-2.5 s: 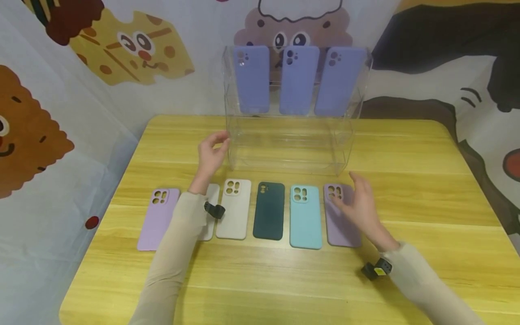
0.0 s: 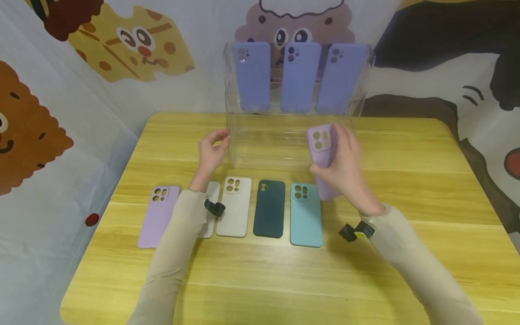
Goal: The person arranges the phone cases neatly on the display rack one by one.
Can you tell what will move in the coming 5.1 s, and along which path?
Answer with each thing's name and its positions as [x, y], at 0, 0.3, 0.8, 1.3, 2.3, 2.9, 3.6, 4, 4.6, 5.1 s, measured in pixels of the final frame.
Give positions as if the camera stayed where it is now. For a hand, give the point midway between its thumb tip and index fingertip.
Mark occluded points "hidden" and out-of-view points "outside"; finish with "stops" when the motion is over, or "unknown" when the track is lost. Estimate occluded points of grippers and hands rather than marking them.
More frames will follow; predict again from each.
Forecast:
lilac phone case: [326, 162] [313, 142] [287, 117] [269, 101] [258, 103] [258, 106] [253, 109] stops
right hand: [326, 144] [314, 124] [287, 98] [270, 82] [259, 87] [257, 90] [251, 96] [253, 95] [256, 103] [264, 121]

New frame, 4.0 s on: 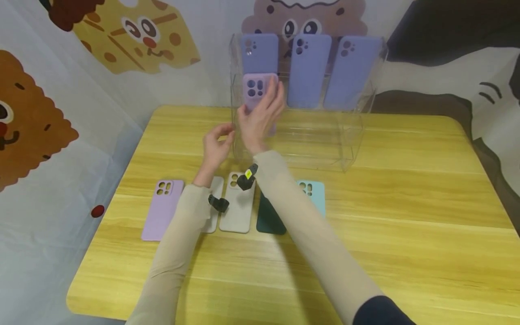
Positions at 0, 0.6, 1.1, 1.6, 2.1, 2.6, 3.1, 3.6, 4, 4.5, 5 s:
light turquoise phone case: [310, 211] [310, 211] [310, 211] [310, 211] [310, 211] [310, 211] [310, 211] [315, 211] [318, 212] [322, 200] [321, 171]
right hand: [260, 90] [262, 97] [271, 116] [280, 139] [289, 167] [301, 186] [307, 191] [308, 194] [310, 196] [318, 179] [321, 151]

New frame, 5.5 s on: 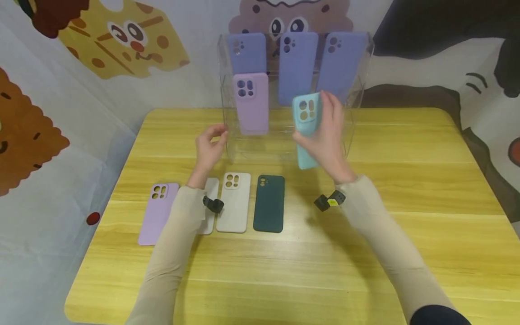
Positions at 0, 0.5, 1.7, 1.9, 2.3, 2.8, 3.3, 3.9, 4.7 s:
light turquoise phone case: [309, 131] [299, 92] [289, 101] stops
right hand: [310, 111] [303, 70] [294, 83] [291, 85] [290, 85] [290, 84] [290, 86] [306, 98] [357, 118]

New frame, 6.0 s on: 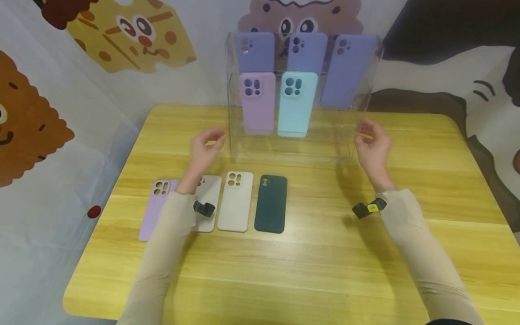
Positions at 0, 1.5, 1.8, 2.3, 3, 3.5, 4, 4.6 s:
lilac phone case: [159, 210] [163, 209] [163, 209] [168, 198] [208, 165] [261, 142] [308, 116] [343, 88]
left hand: [224, 134] [167, 187] [167, 192] [172, 179] [215, 142] [270, 117] [315, 86] [351, 59]

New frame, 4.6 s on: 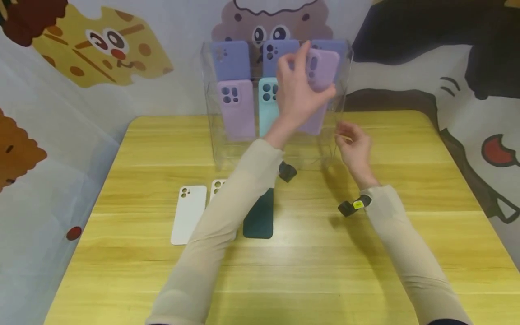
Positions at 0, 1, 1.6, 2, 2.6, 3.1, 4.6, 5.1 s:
lilac phone case: [316, 92] [323, 105] [319, 110] stops
left hand: [322, 63] [334, 81] [330, 88] [330, 88] [330, 82] [321, 83] [230, 146] [205, 172]

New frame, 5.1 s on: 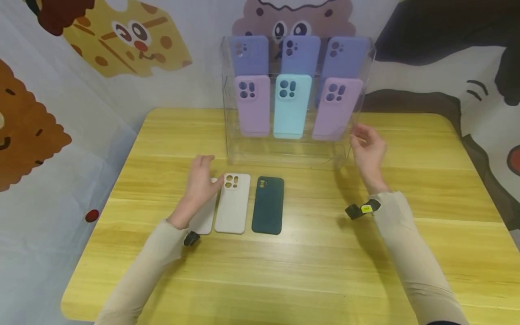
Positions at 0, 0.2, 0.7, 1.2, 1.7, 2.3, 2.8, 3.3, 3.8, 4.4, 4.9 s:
white phone case: [201, 206] [201, 206] [201, 206] [199, 206] [199, 200] [219, 181] [243, 154] [252, 126] [252, 133] [254, 138] [253, 141]
left hand: [218, 167] [210, 174] [204, 184] [206, 188] [207, 182] [224, 159] [247, 131] [253, 104] [252, 111] [255, 119] [254, 123]

